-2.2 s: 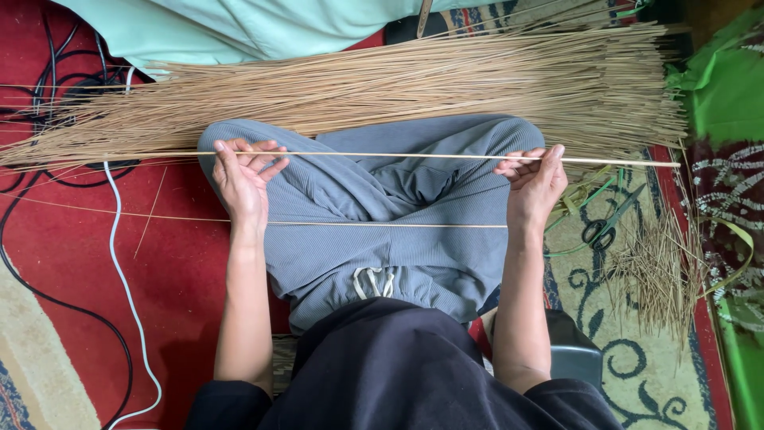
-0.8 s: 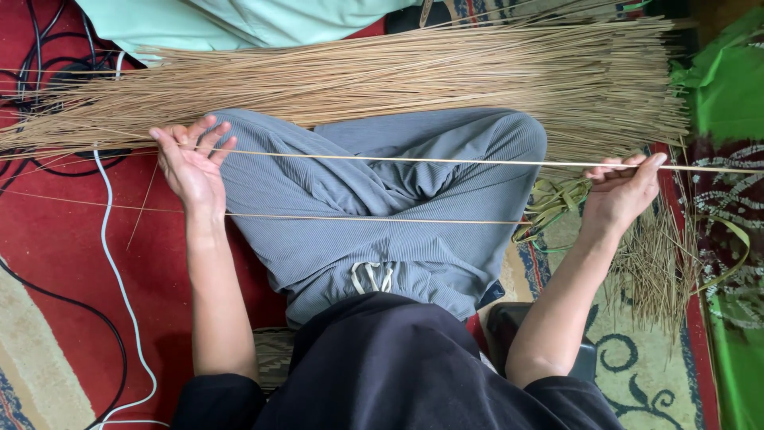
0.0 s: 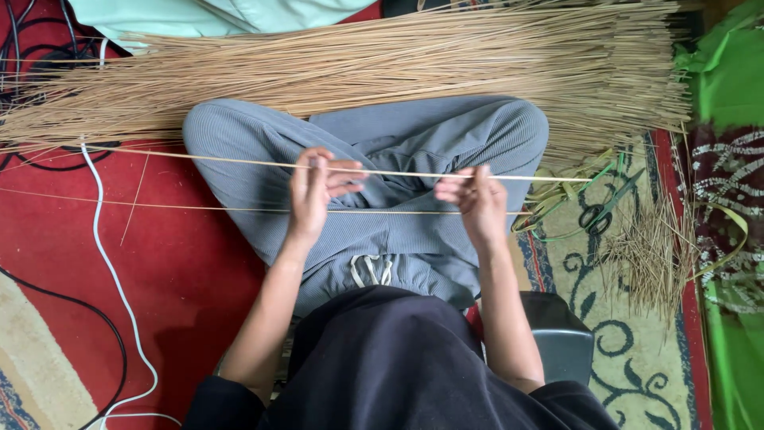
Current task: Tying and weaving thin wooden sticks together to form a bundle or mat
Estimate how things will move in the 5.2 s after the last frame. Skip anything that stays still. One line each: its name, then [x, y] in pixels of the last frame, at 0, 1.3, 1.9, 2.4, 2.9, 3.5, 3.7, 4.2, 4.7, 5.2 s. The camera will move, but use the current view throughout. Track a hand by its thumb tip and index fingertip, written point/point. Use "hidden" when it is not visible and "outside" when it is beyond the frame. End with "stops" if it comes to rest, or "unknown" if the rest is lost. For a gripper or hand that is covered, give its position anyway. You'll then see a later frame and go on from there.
thin wooden stick: [286, 165] [268, 191] [258, 213] [252, 211] stops
thin wooden stick: hidden hidden hidden hidden hidden [345, 82] [337, 73] [338, 107] [303, 131] [284, 131]
left hand: [313, 157]/[325, 155] [305, 187]/[318, 192] [344, 204]/[342, 238] [368, 96]/[366, 97] [373, 100]/[375, 92] [358, 87]/[361, 84] [361, 75]/[360, 71] [330, 107]/[310, 93] [332, 127]/[332, 117] [296, 125]/[300, 114]
right hand: [490, 167]/[464, 173] [486, 190]/[474, 192] [466, 199]/[456, 222] [415, 94]/[419, 98] [416, 97]/[418, 92] [437, 70]/[440, 76] [476, 63]/[495, 53] [543, 95]/[567, 80] [458, 125]/[453, 116] [503, 125]/[488, 104]

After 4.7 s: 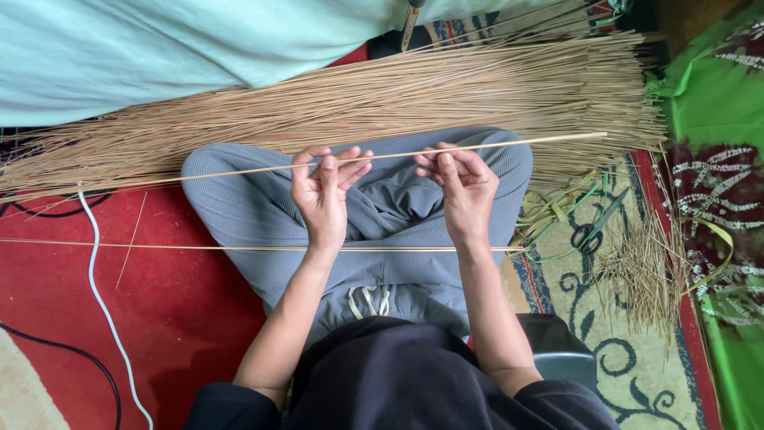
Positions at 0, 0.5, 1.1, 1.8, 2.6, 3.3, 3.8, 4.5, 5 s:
thin wooden stick: [298, 165] [280, 166] [265, 174] [262, 169] [262, 168] [261, 173] [269, 170] [264, 180] [264, 190]
left hand: [326, 160]/[326, 150] [293, 160]/[296, 149] [338, 160]/[359, 152] [329, 157]/[353, 163] [338, 159]/[362, 167] [347, 163]/[371, 172] [337, 169]/[365, 182] [305, 176]/[329, 183] [318, 180]/[344, 185]
right hand: [446, 154]/[441, 145] [488, 153]/[473, 133] [484, 160]/[462, 156] [481, 159]/[450, 158] [489, 164]/[454, 158] [463, 165]/[434, 167] [469, 170]/[440, 177] [498, 181]/[466, 183] [496, 183]/[465, 183]

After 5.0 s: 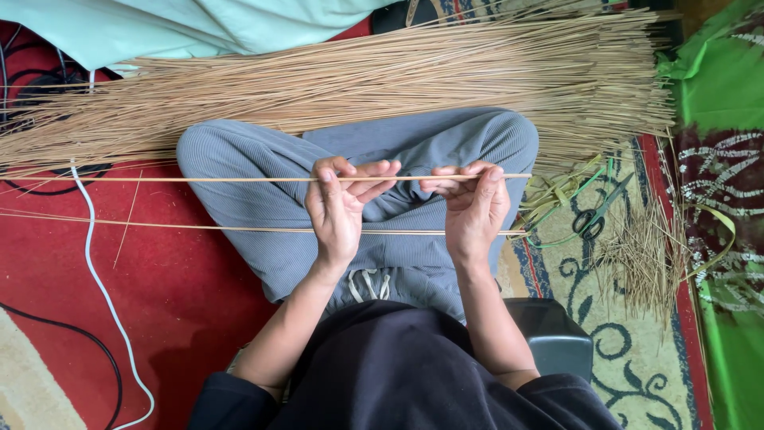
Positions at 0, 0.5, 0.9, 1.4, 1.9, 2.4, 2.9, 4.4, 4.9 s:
thin wooden stick: [263, 179] [266, 184] [275, 193] [272, 184] [273, 175] [283, 178] [305, 183] [315, 175] [342, 180]
left hand: [319, 170]/[346, 175] [332, 182]/[357, 196] [303, 186]/[335, 190] [302, 179]/[334, 190] [305, 173]/[334, 188] [289, 170]/[321, 182] [338, 175]/[367, 187] [314, 165]/[348, 177] [292, 166]/[329, 177]
right hand: [503, 174]/[471, 174] [500, 183]/[470, 188] [528, 182]/[501, 178] [518, 179]/[494, 178] [516, 176]/[493, 177] [558, 170]/[520, 166] [495, 183]/[463, 179] [486, 173]/[455, 165] [485, 173]/[457, 177]

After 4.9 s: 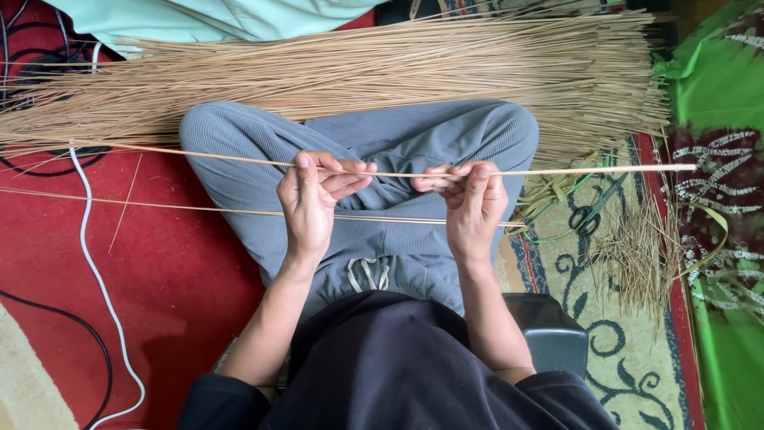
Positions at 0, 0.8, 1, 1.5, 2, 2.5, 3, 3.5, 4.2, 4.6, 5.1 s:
thin wooden stick: [346, 173] [382, 178] [379, 181] [388, 177] [400, 179] [400, 176] [402, 179] [398, 177] [399, 177] [402, 171] [410, 176]
left hand: [296, 158]/[334, 171] [297, 159]/[336, 173] [302, 161]/[338, 177] [305, 164]/[342, 176] [333, 164]/[368, 175] [318, 162]/[353, 174] [319, 164]/[357, 176] [326, 159]/[362, 172] [293, 160]/[332, 171] [290, 157]/[332, 168] [264, 157]/[303, 169]
right hand: [490, 170]/[462, 174] [484, 173]/[455, 176] [482, 171]/[456, 176] [492, 175]/[464, 175] [478, 180]/[449, 178] [487, 168]/[462, 174] [481, 172]/[455, 178] [491, 168]/[466, 175] [513, 166]/[488, 172] [535, 164]/[510, 169] [550, 163]/[523, 169]

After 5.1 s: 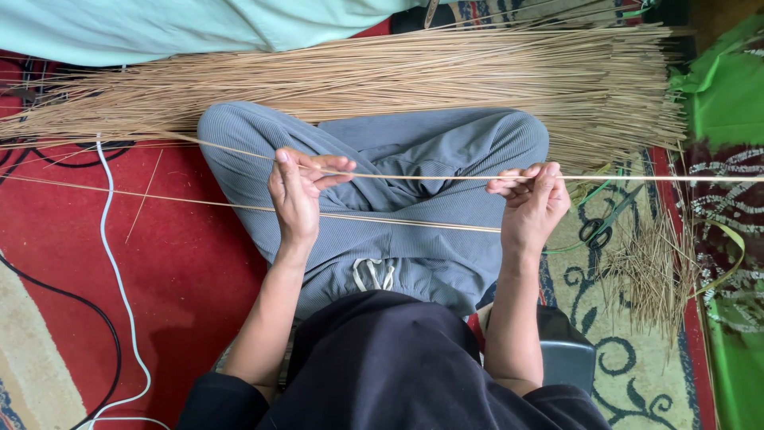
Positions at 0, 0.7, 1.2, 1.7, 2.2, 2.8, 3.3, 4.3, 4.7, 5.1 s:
thin wooden stick: [418, 178] [422, 172] [434, 179] [441, 184] [445, 191] [376, 196] [360, 188] [299, 185] [285, 179] [272, 177]
left hand: [275, 154]/[313, 168] [251, 154]/[290, 162] [241, 162]/[277, 164] [163, 165]/[210, 166] [104, 175]/[157, 188] [334, 190]/[369, 179] [336, 183]/[353, 175] [343, 174]/[364, 169] [325, 170]/[348, 173] [340, 170]/[359, 171]
right hand: [560, 170]/[533, 175] [605, 171]/[579, 170] [640, 177]/[612, 177] [648, 179]/[618, 179] [654, 186]/[626, 182] [473, 190]/[451, 195] [495, 185]/[467, 188] [479, 179]/[455, 181] [486, 176]/[455, 177] [505, 176]/[471, 178]

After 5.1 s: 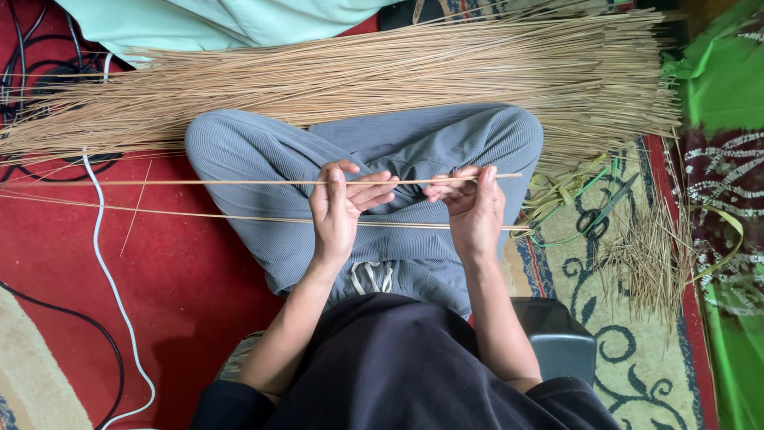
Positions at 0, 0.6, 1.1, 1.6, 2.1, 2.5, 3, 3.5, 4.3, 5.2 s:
thin wooden stick: [260, 183] [252, 187] [247, 186] [274, 172] [295, 184] [306, 178] [329, 190] [312, 200] [282, 206] [271, 206]
left hand: [330, 173]/[349, 173] [351, 177]/[360, 169] [334, 175]/[354, 165] [325, 168]/[357, 159] [341, 173]/[380, 174] [305, 167]/[345, 167] [349, 181]/[385, 186] [317, 190]/[344, 189] [343, 190]/[349, 218] [376, 109]/[380, 96]
right hand: [497, 172]/[463, 175] [494, 175]/[454, 178] [480, 172]/[441, 176] [478, 177]/[448, 180] [476, 175]/[454, 179] [513, 174]/[492, 177] [492, 190]/[469, 194] [465, 203]/[459, 202] [423, 198]/[418, 211] [414, 102]/[411, 98]

